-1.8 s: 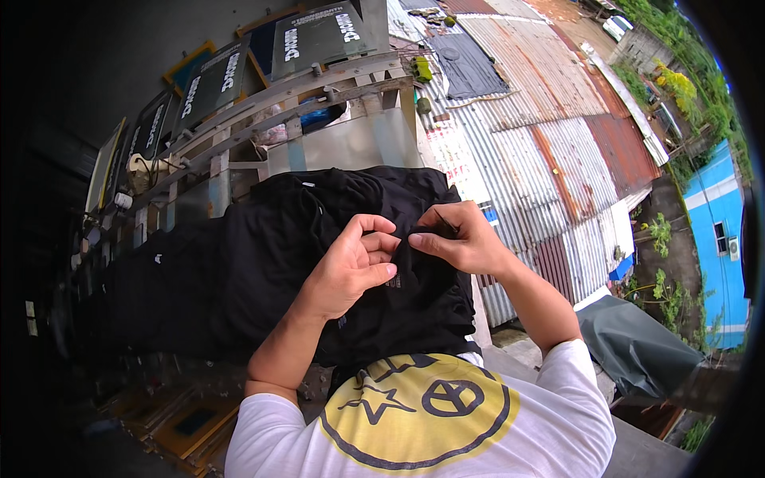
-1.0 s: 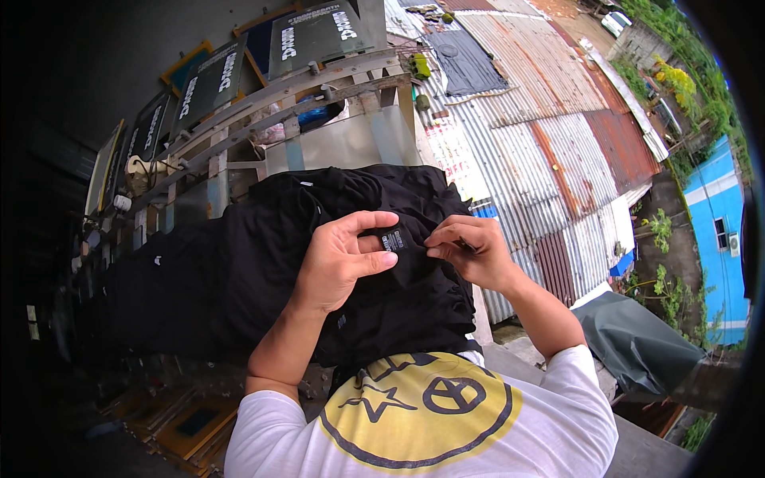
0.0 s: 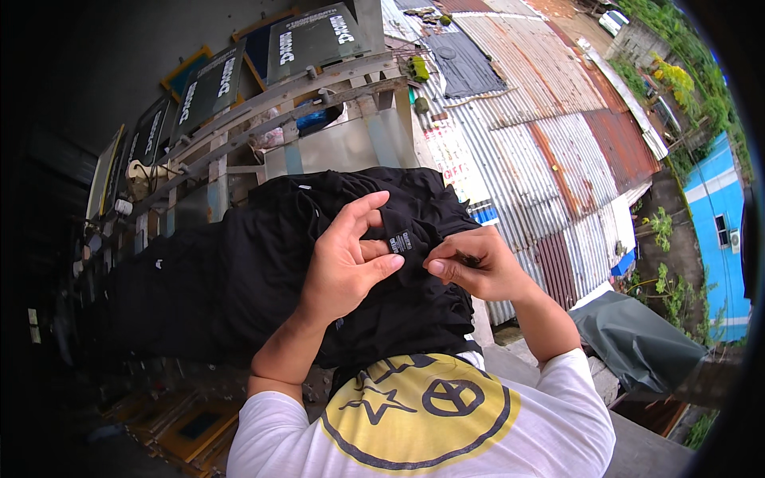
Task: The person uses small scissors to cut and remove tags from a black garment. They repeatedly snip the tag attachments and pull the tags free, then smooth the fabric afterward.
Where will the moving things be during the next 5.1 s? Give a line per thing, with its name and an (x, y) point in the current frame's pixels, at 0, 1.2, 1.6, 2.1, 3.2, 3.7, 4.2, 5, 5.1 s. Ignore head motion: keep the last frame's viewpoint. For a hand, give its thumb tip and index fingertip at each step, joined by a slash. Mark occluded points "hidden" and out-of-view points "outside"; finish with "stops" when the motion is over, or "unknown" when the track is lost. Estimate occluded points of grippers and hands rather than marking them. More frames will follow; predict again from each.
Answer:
small metal thread snips: (466, 259) (473, 241) (459, 217) (432, 251) (424, 250) (431, 245) (465, 241) (416, 322) (436, 300)
black garment with round logo: (409, 253) (410, 266) (415, 254) (407, 248) (411, 266) (410, 269) (420, 250) (430, 241) (435, 242)
left hand: (398, 260)/(385, 194) (381, 254)/(379, 255) (399, 255)/(395, 238) (398, 244)/(400, 221) (409, 259)/(410, 247) (410, 259)/(409, 249) (387, 322)/(390, 303) (444, 217)/(443, 202) (448, 215)/(446, 204)
right hand: (429, 267)/(432, 267) (448, 247)/(447, 258) (451, 217)/(447, 226) (429, 262)/(440, 241) (421, 262)/(435, 250) (428, 253)/(442, 249) (467, 246)/(483, 259) (419, 325)/(414, 326) (438, 304)/(432, 310)

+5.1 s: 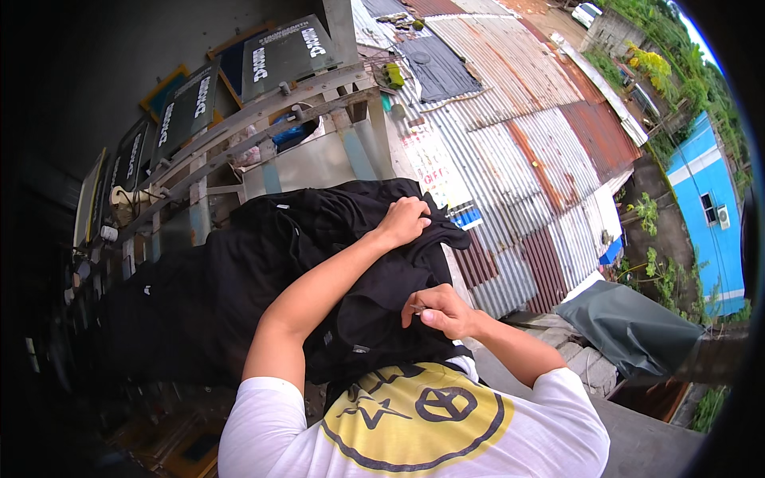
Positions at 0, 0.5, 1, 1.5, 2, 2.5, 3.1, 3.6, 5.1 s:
small metal thread snips: (420, 310) (454, 213) (466, 237) (473, 251) (460, 254) (453, 284) (455, 239) (457, 266) (428, 271)
black garment with round logo: (416, 251) (403, 256) (406, 262) (419, 260) (413, 274) (411, 274) (406, 287) (408, 279) (408, 291)
left hand: (428, 223)/(424, 212) (369, 288)/(362, 276) (400, 224)/(408, 240) (414, 260)/(417, 204) (399, 274)/(405, 221) (398, 265)/(405, 220) (406, 269)/(416, 262) (402, 252)/(405, 253) (421, 247)/(416, 255)
right hand: (421, 314)/(417, 319) (425, 225)/(451, 217) (424, 248)/(455, 248) (436, 265)/(467, 267) (422, 272)/(454, 274) (410, 277)/(449, 280) (408, 251)/(445, 247) (413, 278)/(449, 271) (425, 283)/(442, 275)

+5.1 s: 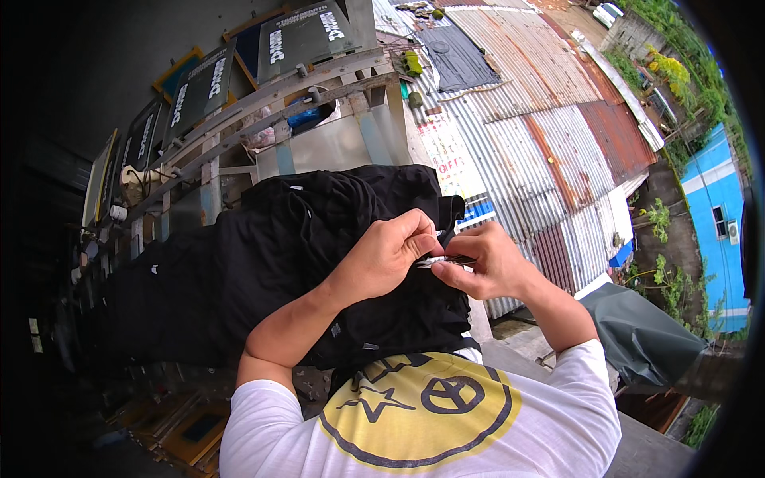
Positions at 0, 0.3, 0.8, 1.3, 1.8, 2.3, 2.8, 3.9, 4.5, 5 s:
small metal thread snips: (442, 261) (454, 253) (474, 223) (488, 265) (471, 247) (474, 250) (444, 259) (444, 263) stops
left hand: (437, 235)/(431, 243) (432, 228)/(429, 241) (431, 232)/(432, 238) (418, 254)/(423, 223) (420, 276)/(428, 258) (428, 279)/(439, 233) (428, 284)/(439, 226) (428, 285)/(433, 217) (428, 285)/(433, 219) (426, 282)/(429, 223)
right hand: (439, 272)/(456, 266) (448, 269)/(465, 257) (428, 251)/(472, 239) (454, 300)/(484, 279) (432, 266)/(470, 263) (438, 259)/(462, 272) (445, 271)/(471, 274) (446, 276)/(474, 273) (443, 273)/(470, 272) (443, 277)/(466, 273)

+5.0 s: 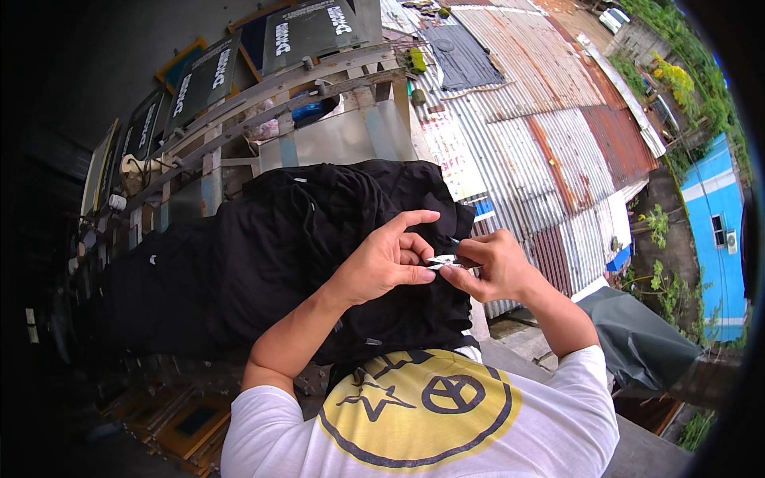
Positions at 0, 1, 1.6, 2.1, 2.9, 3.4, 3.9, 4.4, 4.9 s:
small metal thread snips: (446, 262) (447, 256) (442, 258) (450, 251) (476, 247) (479, 287) (493, 256) (468, 252) (450, 251)
black garment with round logo: (428, 289) (427, 286) (427, 284) (428, 281) (428, 278) (424, 273) (425, 276) stops
left hand: (431, 278)/(435, 219) (429, 271)/(429, 228) (425, 266)/(425, 229) (429, 266)/(427, 229) (422, 264)/(420, 230) (420, 261)/(424, 245) (425, 253)/(428, 242) (422, 255)/(418, 255) (423, 254)/(419, 253)
right hand: (448, 273)/(470, 270) (448, 267)/(473, 267) (443, 267)/(466, 267) (447, 257)/(473, 266) (440, 267)/(471, 256) (436, 273)/(473, 275) (439, 260)/(473, 262) (438, 265)/(464, 262) (441, 267)/(461, 261)

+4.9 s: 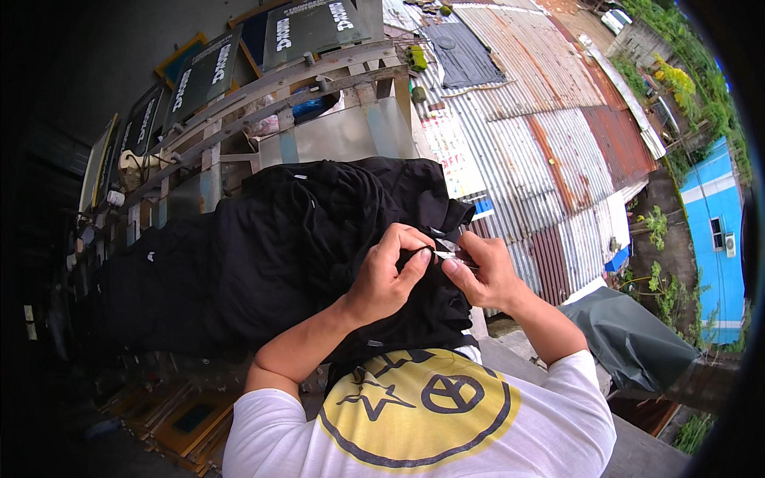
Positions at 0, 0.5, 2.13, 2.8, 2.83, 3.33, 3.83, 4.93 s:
small metal thread snips: (452, 251) (480, 251) (471, 249) (474, 256) (473, 258) (470, 249) (472, 238) (475, 234)
right hand: (443, 267)/(463, 260) (438, 257)/(457, 248) (431, 262)/(453, 240) (436, 266)/(457, 245) (436, 265)/(457, 244) (434, 260)/(454, 237) (442, 257)/(466, 244) (437, 251)/(455, 231)

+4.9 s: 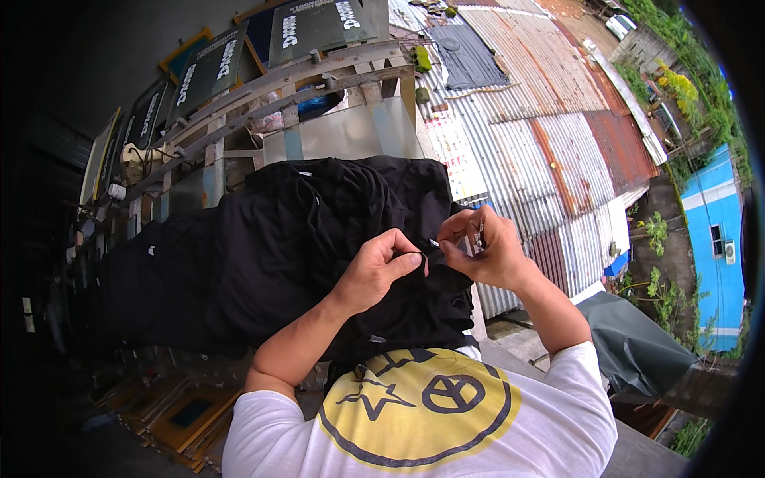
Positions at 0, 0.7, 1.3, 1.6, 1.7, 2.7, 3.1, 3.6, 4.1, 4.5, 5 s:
small metal thread snips: (479, 234) (483, 224) (457, 226) (477, 211) (472, 212) (442, 267) (427, 268) (424, 270) (430, 279) (473, 251) (481, 320)
black garment with round logo: (433, 278) (431, 279) (428, 284) (429, 281) (430, 280) (422, 286) stops
right hand: (441, 251)/(460, 231) (443, 239)/(462, 225) (427, 249)/(452, 234) (444, 230)/(467, 218) (441, 234)/(463, 224) (443, 274)/(467, 272) (431, 276)/(458, 275) (423, 280)/(453, 278) (434, 294)/(457, 280) (433, 275)/(443, 253) (482, 342)/(500, 312)

